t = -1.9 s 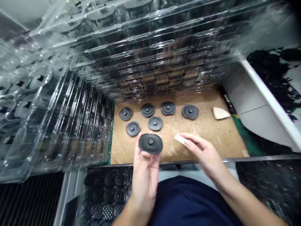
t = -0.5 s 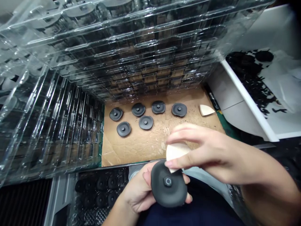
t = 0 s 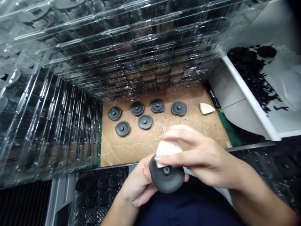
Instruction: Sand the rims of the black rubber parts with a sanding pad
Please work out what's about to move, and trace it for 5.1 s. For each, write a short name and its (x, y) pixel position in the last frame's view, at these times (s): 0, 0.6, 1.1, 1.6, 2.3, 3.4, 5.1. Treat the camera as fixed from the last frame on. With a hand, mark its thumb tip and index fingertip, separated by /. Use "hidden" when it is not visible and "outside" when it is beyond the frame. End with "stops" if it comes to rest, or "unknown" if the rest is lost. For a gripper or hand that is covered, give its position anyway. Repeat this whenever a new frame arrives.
black rubber disc with central stud: (166, 172) (156, 151) (152, 150) (144, 151) (140, 141) (156, 160) (166, 163)
cream wedge-shaped sanding pad: (168, 151) (170, 136) (167, 133) (164, 162) (172, 138) (154, 152) (180, 138)
left hand: (163, 171)/(181, 160) (154, 156)/(155, 134) (147, 159)/(143, 133) (151, 159)/(133, 136) (130, 148)/(130, 131) (158, 153)/(157, 139) (160, 160)/(170, 147)
right hand: (185, 160)/(161, 167) (177, 146)/(160, 141) (171, 147)/(157, 141) (165, 164)/(153, 154) (174, 135)/(165, 137) (157, 154)/(144, 152) (181, 143)/(172, 139)

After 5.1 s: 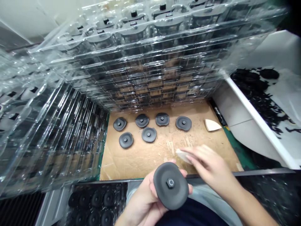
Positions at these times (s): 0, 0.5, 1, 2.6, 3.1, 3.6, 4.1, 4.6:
black rubber disc with central stud: (171, 185) (170, 196) hidden (150, 175) (143, 171) (143, 160) (141, 158) (145, 163)
cream wedge-shaped sanding pad: (185, 156) (149, 185) hidden (164, 162) (176, 160) (169, 157) (181, 151) (181, 151)
left hand: (164, 181)/(175, 166) (170, 198)/(173, 166) unknown
right hand: (186, 161)/(176, 156) (172, 185)/(154, 191) (168, 167)/(150, 172) (169, 173)/(157, 167) (176, 153)/(171, 152) (164, 165)/(153, 162) (182, 150)/(178, 143) (177, 158)/(173, 153)

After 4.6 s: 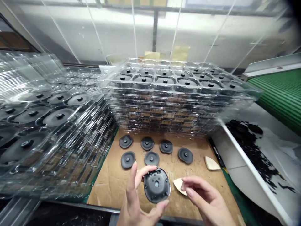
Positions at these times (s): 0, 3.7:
black rubber disc with central stud: (157, 185) (169, 214)
right hand: (185, 188)/(180, 182) outside/(166, 184)

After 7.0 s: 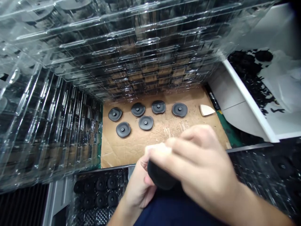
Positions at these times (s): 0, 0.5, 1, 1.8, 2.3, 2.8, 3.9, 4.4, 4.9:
black rubber disc with central stud: hidden hidden hidden (144, 146) (150, 153) hidden (157, 151) (160, 162) (164, 162)
cream wedge-shaped sanding pad: (154, 148) (160, 145) (145, 140) (174, 147) (155, 167) (137, 154) (173, 147) (168, 177) (160, 191)
right hand: (166, 157)/(148, 159) (169, 149)/(149, 152) (163, 148)/(146, 143) (176, 145)/(170, 142) (154, 167)/(140, 166) (162, 168)/(142, 157) (176, 152)/(164, 142) (173, 178)/(158, 179) (171, 190)/(162, 202)

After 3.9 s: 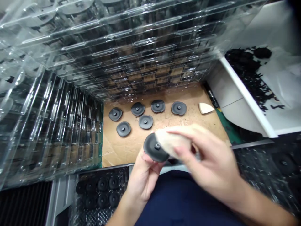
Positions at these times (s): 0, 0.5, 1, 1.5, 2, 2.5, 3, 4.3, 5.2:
black rubber disc with central stud: (156, 148) (160, 158) (163, 158) (167, 157) (159, 159) (156, 144) (155, 156) (157, 152) (160, 152)
cream wedge-shaped sanding pad: (171, 143) (167, 171) (159, 184) (174, 156) (189, 147) (143, 150) (164, 156) (160, 141) (192, 138)
left hand: (150, 148)/(152, 134) (164, 165)/(156, 135) unknown
right hand: (174, 147)/(162, 138) (171, 172)/(156, 172) (169, 183)/(161, 194) (187, 156)/(171, 151) (187, 146)/(181, 138) (163, 168)/(147, 160) (187, 154)/(167, 158) (170, 147)/(157, 142) (188, 140)/(180, 127)

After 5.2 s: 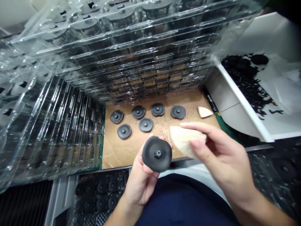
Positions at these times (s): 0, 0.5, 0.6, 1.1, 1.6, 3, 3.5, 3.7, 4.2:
black rubber disc with central stud: (157, 154) (154, 158) (160, 162) (154, 152) (159, 162) (159, 163) (152, 154) (152, 147) (154, 158)
cream wedge-shaped sanding pad: (187, 141) (152, 177) (171, 176) (164, 152) (144, 155) (141, 152) (176, 139) (139, 155) (171, 167)
left hand: (158, 159)/(153, 136) (161, 168)/(155, 145) (164, 174)/(155, 145) (159, 159)/(146, 131) (155, 163)/(163, 147) (150, 162)/(159, 147) (144, 157)/(151, 138) (155, 159)/(153, 142) (152, 165)/(151, 139)
right hand: (183, 143)/(175, 130) (160, 179)/(144, 177) (175, 174)/(162, 178) (175, 155)/(164, 151) (160, 148)/(147, 156) (163, 146)/(147, 153) (173, 140)/(166, 135) (154, 160)/(145, 162) (174, 162)/(162, 164)

